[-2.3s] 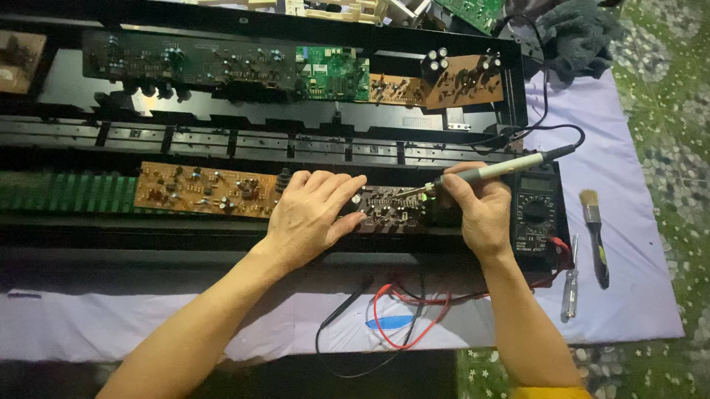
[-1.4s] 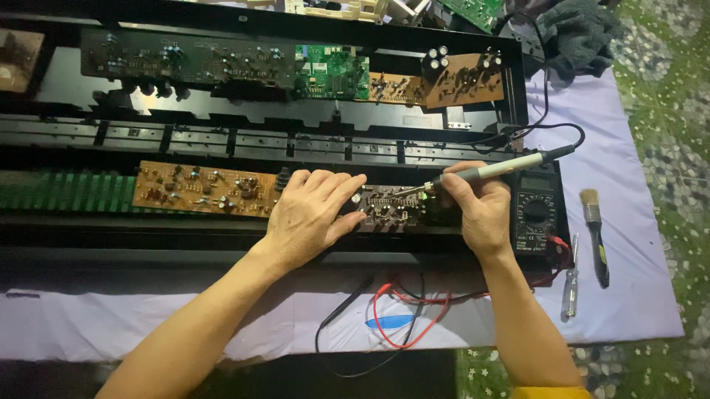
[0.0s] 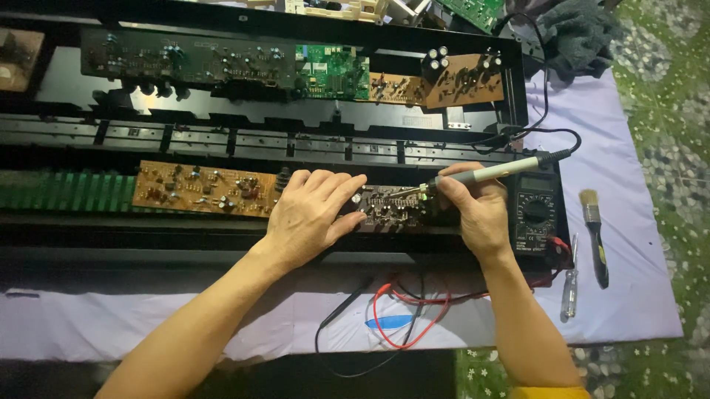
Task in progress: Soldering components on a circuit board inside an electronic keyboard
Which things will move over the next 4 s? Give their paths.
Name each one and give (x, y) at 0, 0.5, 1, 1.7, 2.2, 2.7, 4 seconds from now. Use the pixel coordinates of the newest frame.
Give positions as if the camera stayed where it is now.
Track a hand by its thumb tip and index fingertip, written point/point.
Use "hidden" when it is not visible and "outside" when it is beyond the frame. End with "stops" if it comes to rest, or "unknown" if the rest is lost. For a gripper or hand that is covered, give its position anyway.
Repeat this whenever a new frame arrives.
white and grey soldering iron: (483, 174) (481, 174) (485, 173) (490, 172) (493, 171) stops
right hand: (440, 179)/(440, 175) (437, 181)/(438, 174) (441, 178)/(440, 174) (448, 173)/(447, 173) (451, 173)/(451, 172) (454, 171)/(454, 172) (456, 169)/(456, 172)

